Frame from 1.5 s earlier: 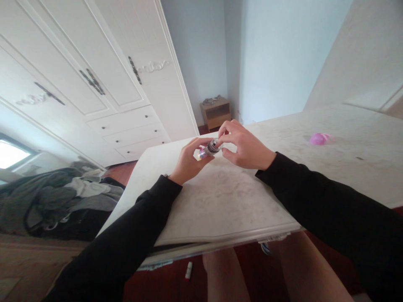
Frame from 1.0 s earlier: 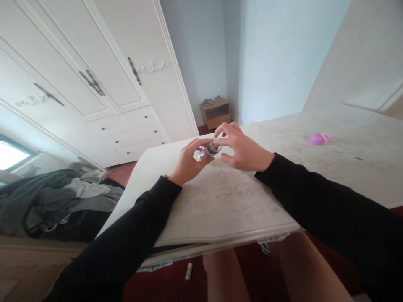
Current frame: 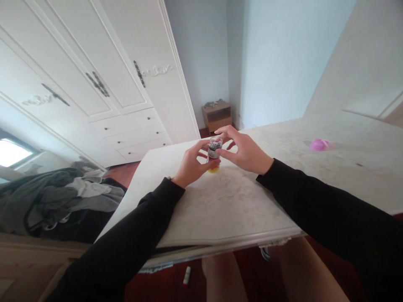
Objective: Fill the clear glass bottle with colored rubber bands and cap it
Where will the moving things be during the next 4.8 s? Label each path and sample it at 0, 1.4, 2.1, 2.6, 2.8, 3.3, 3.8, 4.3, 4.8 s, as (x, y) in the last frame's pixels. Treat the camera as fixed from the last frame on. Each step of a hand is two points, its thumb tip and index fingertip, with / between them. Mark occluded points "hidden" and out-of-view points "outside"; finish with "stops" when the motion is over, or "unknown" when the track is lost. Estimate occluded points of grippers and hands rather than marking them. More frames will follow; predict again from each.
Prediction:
pink bottle cap: (318, 145) (283, 140) (232, 137) (230, 143) (230, 144) (232, 145) stops
left hand: (219, 161)/(215, 143) (218, 157)/(212, 143) (220, 164)/(220, 149) (219, 166)/(221, 151) stops
right hand: (218, 152)/(214, 135) (284, 144)/(277, 142) (233, 145)/(232, 134) (231, 149)/(228, 140) (232, 143)/(230, 144) (236, 142)/(231, 140) (236, 136)/(242, 152) (238, 134)/(230, 138) (238, 135)/(230, 138)

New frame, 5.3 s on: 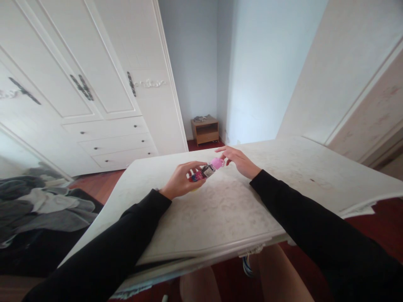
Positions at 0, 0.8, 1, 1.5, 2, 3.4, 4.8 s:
clear bottle of colored rubber bands: (201, 174) (201, 174) (201, 174) (202, 174) (203, 169) (218, 152) (217, 148)
pink bottle cap: (217, 164) (216, 164) (216, 164) (218, 167) (218, 161) (222, 142) (217, 135)
left hand: (204, 178)/(209, 165) (205, 179)/(209, 166) (205, 180)/(209, 166) (203, 180)/(208, 168) (207, 174)/(207, 167) (204, 172)/(200, 151) (198, 168)/(183, 170)
right hand: (222, 152)/(215, 155) (220, 162)/(214, 157) (220, 167)/(213, 157) (216, 170)/(215, 165) (218, 166)/(214, 158) (214, 157)/(225, 145) (240, 148)/(242, 155)

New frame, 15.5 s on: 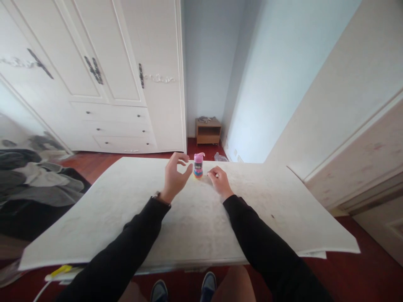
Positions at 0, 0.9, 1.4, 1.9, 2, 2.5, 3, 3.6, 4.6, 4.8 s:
pink bottle cap: (198, 158) (208, 174) (209, 174) (212, 174) (211, 174) (217, 172) (216, 173) (214, 177) hidden hidden
left hand: (194, 167)/(190, 159) (196, 179)/(198, 171) (197, 178)/(199, 170) (199, 181)/(202, 172) (199, 179)/(201, 171) (197, 173)/(195, 165) (198, 175)/(194, 167) (203, 182)/(201, 173) stops
right hand: (209, 174)/(210, 178) (205, 176)/(205, 173) (205, 173)/(207, 171) (205, 172)/(210, 171) (204, 172)/(209, 170) (216, 174)/(214, 167) (209, 174)/(211, 168) (205, 174)/(215, 158) (201, 179)/(202, 162) (197, 181)/(198, 169)

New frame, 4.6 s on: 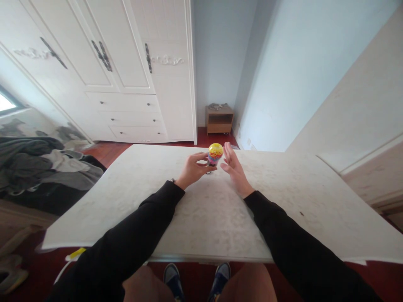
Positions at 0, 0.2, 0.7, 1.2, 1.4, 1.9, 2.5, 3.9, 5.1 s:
clear bottle of colored rubber bands: (214, 156) (216, 157) (230, 156) (230, 156) (229, 157) (235, 155) (235, 156) (233, 156) (231, 158)
left hand: (217, 168)/(215, 159) (218, 168)/(216, 161) (206, 159)/(209, 151) (206, 164)/(213, 162) (205, 166)/(213, 162) (217, 169)/(220, 162) (218, 168)/(216, 164) (220, 170)/(217, 166) (221, 174)/(226, 160)
right hand: (217, 166)/(217, 148) (212, 169)/(212, 156) (214, 167)/(220, 157) (215, 167)/(221, 157) (215, 167)/(221, 157) (229, 155)/(231, 155) (229, 154)/(231, 154) (228, 154)/(230, 156) (227, 155)/(227, 157)

